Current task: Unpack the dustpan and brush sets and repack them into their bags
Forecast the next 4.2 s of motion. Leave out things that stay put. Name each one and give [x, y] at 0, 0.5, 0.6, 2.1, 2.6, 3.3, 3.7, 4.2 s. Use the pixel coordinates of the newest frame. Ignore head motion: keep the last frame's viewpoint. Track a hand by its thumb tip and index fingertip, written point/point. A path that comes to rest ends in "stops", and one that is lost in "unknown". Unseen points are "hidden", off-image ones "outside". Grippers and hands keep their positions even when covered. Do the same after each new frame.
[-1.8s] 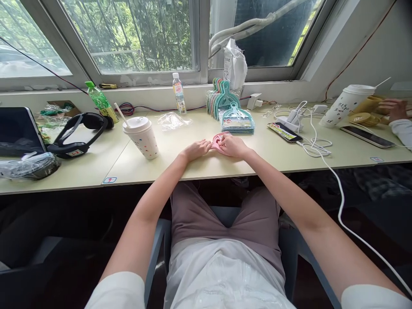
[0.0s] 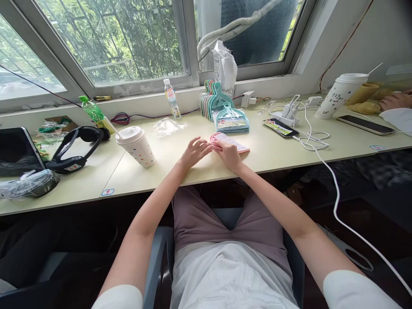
pink dustpan and brush set: [227, 144] [229, 143] [229, 143] [198, 139] [205, 146] [187, 134] [189, 134] [190, 131]
colorful label card: [278, 128] [278, 128] [278, 128] [256, 141] [228, 139] [186, 137] [190, 138] [196, 137]
left hand: [209, 150]/[213, 147] [211, 152]/[212, 151] [211, 150]/[213, 148] [192, 138]/[191, 134] [196, 143]/[197, 141] [176, 130]/[176, 128] [182, 131]/[173, 128] [187, 135]/[177, 124]
right hand: [215, 147]/[211, 142] [216, 148]/[212, 146] [215, 147]/[212, 142] [256, 140]/[262, 139] [230, 136]/[229, 139] [188, 143]/[187, 134] [194, 139]/[192, 134] [197, 134]/[206, 122]

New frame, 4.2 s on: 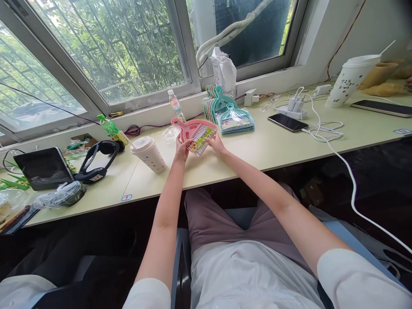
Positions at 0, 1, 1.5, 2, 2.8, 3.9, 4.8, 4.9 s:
pink dustpan and brush set: [196, 135] [199, 136] [205, 135] [203, 137] [201, 139] [205, 130] stops
colorful label card: [202, 140] [205, 138] [211, 138] [210, 139] [208, 141] [212, 134] stops
clear plastic bag: [170, 135] [170, 135] [173, 134] [171, 145] [187, 129] hidden [193, 122] [194, 122]
left hand: [194, 139]/[184, 130] [196, 138]/[189, 133] [189, 143]/[188, 136] [187, 139]/[179, 137] [179, 135]/[182, 131] unknown
right hand: [203, 137]/[211, 125] [207, 140]/[209, 132] [211, 140]/[215, 133] unknown

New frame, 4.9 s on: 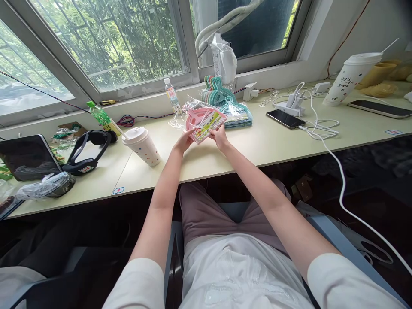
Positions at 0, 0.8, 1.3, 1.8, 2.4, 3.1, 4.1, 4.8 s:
pink dustpan and brush set: [205, 122] [208, 120] [209, 121] [210, 121] [205, 120] [208, 118] [196, 116] [210, 130]
colorful label card: [209, 127] [212, 125] [212, 130] [212, 132] [208, 129] [212, 128] [198, 120] [210, 139]
clear plastic bag: [190, 113] [199, 116] [206, 119] [210, 121] [205, 120] [208, 120] [196, 118] [210, 135]
left hand: [196, 127]/[198, 124] [203, 129]/[204, 120] [205, 136]/[204, 126] [206, 137]/[205, 125] [202, 134]/[201, 124] [203, 127]/[204, 124] [192, 130]/[194, 128] [201, 139]/[206, 136]
right hand: [209, 130]/[215, 125] [212, 128]/[219, 123] [221, 126]/[221, 125] [224, 122]/[223, 124] [213, 126]/[215, 122] [214, 126]/[218, 121] [230, 132]/[223, 123] [229, 141]/[222, 134]

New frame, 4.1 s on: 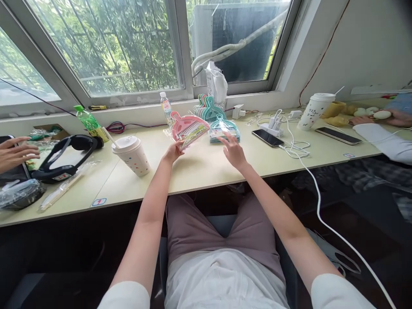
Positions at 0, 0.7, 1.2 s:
pink dustpan and brush set: [189, 130] [203, 145] [210, 140]
colorful label card: [191, 134] [202, 152] [212, 150]
clear plastic bag: [189, 132] [203, 149] [210, 143]
left hand: [185, 143]/[187, 141] [193, 152]/[198, 149] [203, 155]/[206, 154]
right hand: [220, 147]/[215, 139] [220, 155]/[213, 149] [226, 143]/[220, 136]

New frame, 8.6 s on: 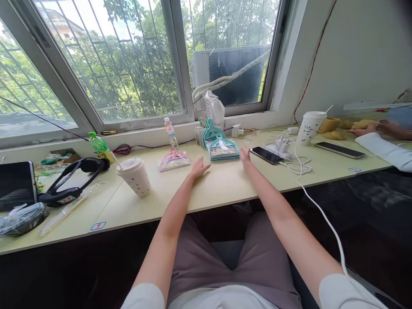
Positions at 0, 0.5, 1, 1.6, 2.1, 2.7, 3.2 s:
teal dustpan and brush set: [223, 148] [224, 150] [223, 148] [210, 151] [212, 151] [217, 154] [214, 159]
colorful label card: [224, 153] [225, 155] [224, 156] [214, 158] [215, 160] [223, 160] [220, 164]
clear plastic bag: [223, 149] [224, 150] [223, 151] [211, 154] [213, 154] [219, 155] [217, 160]
left hand: [212, 162]/[205, 154] [212, 167]/[212, 160] [204, 156]/[205, 157] [206, 159]/[201, 155] [209, 162]/[206, 153] [211, 159]/[215, 161] [195, 150]/[200, 154]

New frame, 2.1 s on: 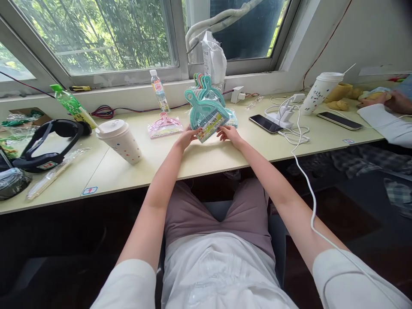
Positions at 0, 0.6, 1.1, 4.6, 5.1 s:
teal dustpan and brush set: [207, 116] [213, 120] [210, 126] [198, 148] [196, 148]
colorful label card: [210, 126] [219, 127] [216, 131] [246, 137] [246, 137]
clear plastic bag: [209, 119] [215, 122] [212, 127] [155, 129] [155, 129]
left hand: [203, 129]/[200, 119] [206, 125]/[210, 128] [188, 114]/[193, 120] [190, 140]/[189, 139] [189, 138]/[189, 140]
right hand: [216, 123]/[218, 132] [220, 123]/[224, 124] [219, 125]/[222, 121] unknown

